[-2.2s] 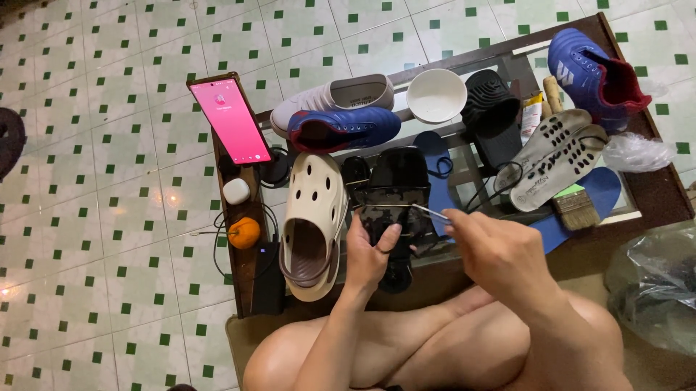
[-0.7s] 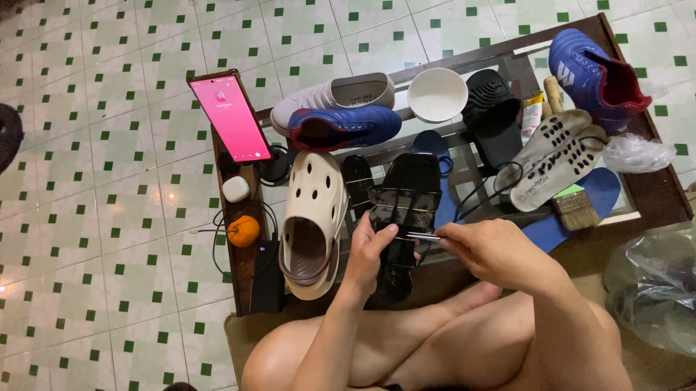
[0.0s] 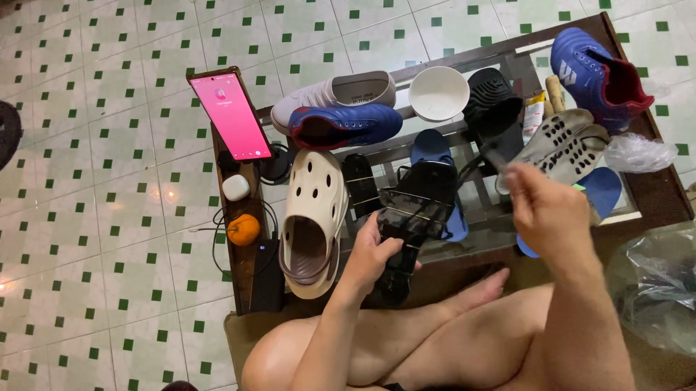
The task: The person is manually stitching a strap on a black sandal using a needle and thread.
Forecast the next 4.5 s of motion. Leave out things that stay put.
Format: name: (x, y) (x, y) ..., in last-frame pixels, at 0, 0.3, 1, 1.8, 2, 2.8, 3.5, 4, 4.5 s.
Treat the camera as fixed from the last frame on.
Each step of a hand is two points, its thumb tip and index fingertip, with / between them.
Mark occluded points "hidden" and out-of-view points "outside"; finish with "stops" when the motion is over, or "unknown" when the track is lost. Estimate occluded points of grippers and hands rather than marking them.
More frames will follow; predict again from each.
black sandal with camouflage strap: (413, 219) (401, 212) (407, 209) (401, 211) (400, 214) (392, 212) (382, 207) stops
metal tweezers: (497, 162) (536, 179) (434, 230) (522, 180) (541, 176) (597, 166) (421, 224) stops
black shoelace: (462, 179) (430, 196) (425, 196) (458, 187) (524, 174) (481, 196) (465, 188) stops
left hand: (398, 244)/(404, 216) (401, 242)/(394, 212) (428, 271)/(399, 207) (398, 247)/(394, 208) (396, 246)/(394, 207) (381, 246)/(384, 210) (382, 244)/(374, 210) stops
right hand: (513, 179)/(510, 169) (548, 190)/(549, 175) (454, 236)/(466, 244) (535, 185)/(527, 172) (655, 165)/(651, 147) (619, 184)/(622, 176) (446, 230)/(434, 224) (440, 229)/(433, 226) (441, 233)/(438, 234)

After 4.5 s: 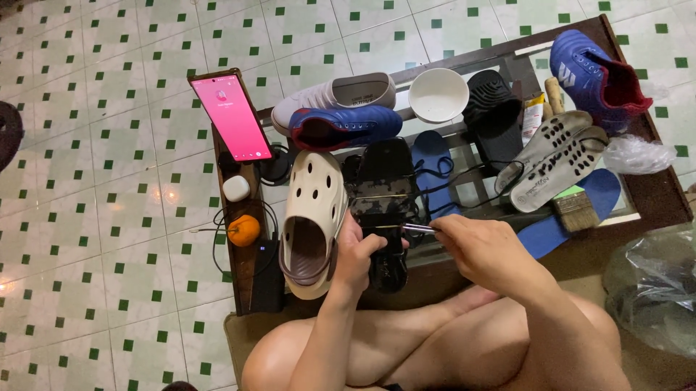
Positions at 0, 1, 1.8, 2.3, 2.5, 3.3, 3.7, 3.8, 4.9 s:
black sandal with camouflage strap: (386, 206) (391, 209) (391, 209) (394, 212) (400, 214) (406, 214) (393, 207) (396, 207) (399, 209)
metal tweezers: (420, 228) (427, 220) (517, 183) (459, 199) (440, 205) (422, 244) (401, 290) (399, 292) (410, 256)
black shoelace: (465, 187) (463, 187) (469, 183) (464, 179) (464, 179) (456, 197) (449, 218) (446, 216) (451, 202)
left hand: (384, 242)/(376, 206) (391, 243)/(381, 212) (375, 248)/(383, 204) (382, 241)/(382, 210) (387, 238)/(389, 207) (398, 237)/(397, 208) (388, 235)/(387, 204) (394, 239)/(387, 209) (402, 251)/(384, 205)
right hand: (441, 233)/(438, 233) (454, 223)/(439, 223) (528, 201)/(532, 196) (467, 220)/(459, 188) (420, 232)/(426, 206) (431, 235)/(424, 236) (425, 278)/(415, 270) (425, 280)/(414, 272) (422, 235)/(410, 235)

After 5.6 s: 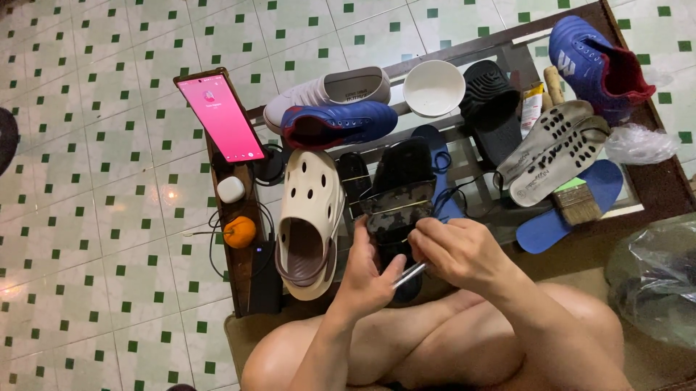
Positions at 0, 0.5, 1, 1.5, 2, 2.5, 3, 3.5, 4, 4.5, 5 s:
black sandal with camouflage strap: (399, 211) (403, 212) (398, 212) (394, 214) (395, 216) (397, 215) (392, 215) (379, 208) (387, 208) stops
metal tweezers: (409, 275) (419, 261) (428, 256) (422, 243) (419, 247) (418, 236) (406, 242) (411, 242) (409, 236) (405, 232) (420, 230)
left hand: (407, 259)/(387, 213) (405, 248)/(387, 211) (405, 238)/(386, 212) (398, 244)/(383, 214) (400, 245)/(383, 216) (398, 244)/(381, 214) (391, 243)/(380, 214) (385, 230)/(370, 208) (391, 233)/(379, 208) (393, 228)/(377, 203) (384, 225)/(376, 204)
right hand: (413, 245)/(410, 237) (413, 243)/(416, 242) (431, 254)/(424, 231) (447, 261)/(438, 240) (450, 262)/(436, 241) (456, 254)/(436, 226) (441, 251)/(427, 232) (437, 252)/(429, 236) (435, 239)/(423, 235) (439, 237)/(423, 235) (446, 232)/(439, 231)

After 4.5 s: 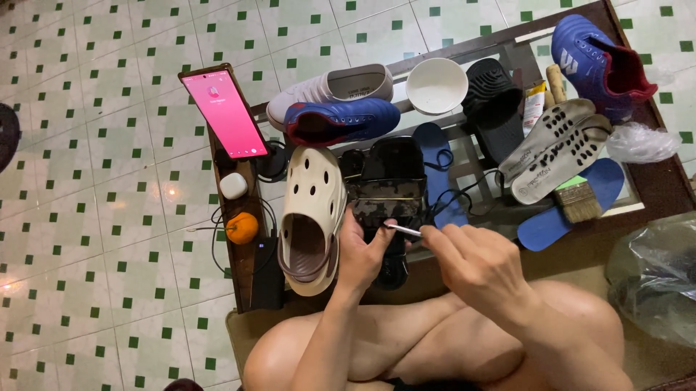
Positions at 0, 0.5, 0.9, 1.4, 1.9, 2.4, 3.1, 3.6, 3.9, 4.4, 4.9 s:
metal tweezers: (406, 230) (421, 228) (410, 231) (426, 209) (428, 231) (412, 233) (484, 177) (491, 196) (412, 231) (434, 210) (491, 202)
black shoelace: (448, 202) (447, 201) (448, 202) (438, 202) (443, 205) (444, 205) (436, 197) (424, 216) (423, 213) (416, 209) (476, 183)
left hand: (393, 226)/(377, 201) (384, 223)/(377, 202) (379, 227)/(380, 200) (393, 232)/(384, 202) (391, 227)/(380, 202) (391, 238)/(385, 206) (384, 230)/(380, 204) (376, 225)/(370, 199) (377, 225)/(371, 201) (389, 228)/(381, 205) (385, 234)/(383, 212)
right hand: (440, 235)/(424, 232) (447, 230)/(440, 229) (430, 232)/(428, 231) (451, 211)/(435, 205) (454, 233)/(449, 232) (431, 234)/(434, 238) (508, 186)/(507, 173) (507, 208)/(504, 194) (432, 236)/(429, 232) (454, 216)/(449, 221) (591, 160)/(592, 153)

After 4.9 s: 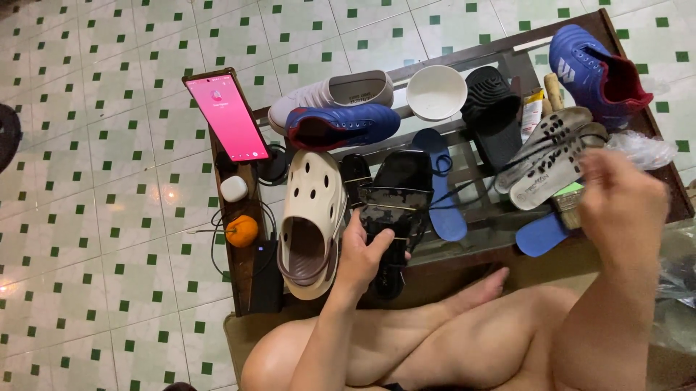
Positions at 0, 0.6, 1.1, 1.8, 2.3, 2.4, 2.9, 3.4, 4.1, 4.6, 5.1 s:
black sandal with camouflage strap: (396, 215) (384, 211) (385, 210) (392, 211) (398, 216) (394, 216) (388, 210) (403, 215) stops
metal tweezers: (493, 203) (567, 194) (420, 229) (567, 175) (689, 130) (660, 149) (547, 222) (423, 228) (405, 234) (410, 231) (412, 231)
black shoelace: (478, 185) (419, 214) (420, 215) (471, 184) (544, 176) (545, 178) (519, 177) stops
left hand: (388, 235)/(386, 213) (379, 230)/(377, 207) (388, 228)/(378, 201) (389, 236)/(386, 209) (391, 241)/(389, 213) (386, 241)/(386, 212) (368, 242)/(379, 201) (393, 242)/(395, 213) stops
right hand: (594, 163)/(594, 156) (595, 208)/(591, 188) (443, 235)/(431, 230) (553, 188)/(545, 163) (690, 155)/(668, 142) outside/(683, 143) (572, 243)/(563, 236) (429, 232)/(418, 220) (416, 226)/(418, 231) (414, 243)/(417, 238) (418, 244)/(420, 234)

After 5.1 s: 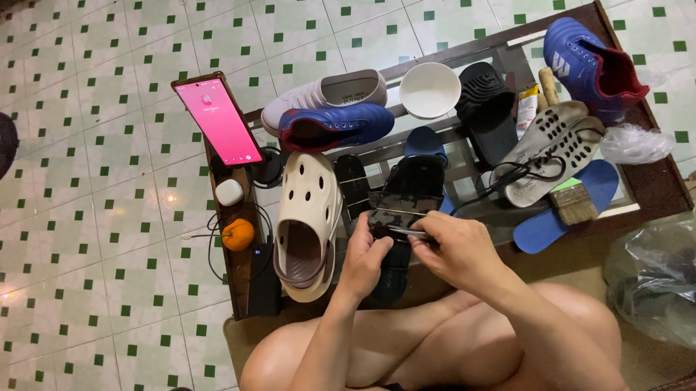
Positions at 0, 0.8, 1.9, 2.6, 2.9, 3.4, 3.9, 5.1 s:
black sandal with camouflage strap: (405, 216) (406, 217) (401, 215) (396, 214) (390, 213) (395, 213) (378, 204) (390, 209)
metal tweezers: (408, 231) (396, 242) (392, 248) (418, 240) (430, 223) (439, 228) (400, 291) (406, 263)
left hand: (387, 242)/(392, 217) (392, 253)/(395, 217) (383, 243)/(386, 215) (391, 242)/(379, 204) (394, 239)/(381, 202) (397, 239)/(374, 207) (382, 235)/(369, 202) (403, 251)/(378, 213)
right hand: (414, 244)/(416, 234) (409, 240)/(405, 235) (405, 246)/(402, 236) (422, 243)/(420, 235) (417, 242)/(430, 215) (422, 232)/(416, 233) (405, 269)/(395, 257) (411, 230)/(408, 233)

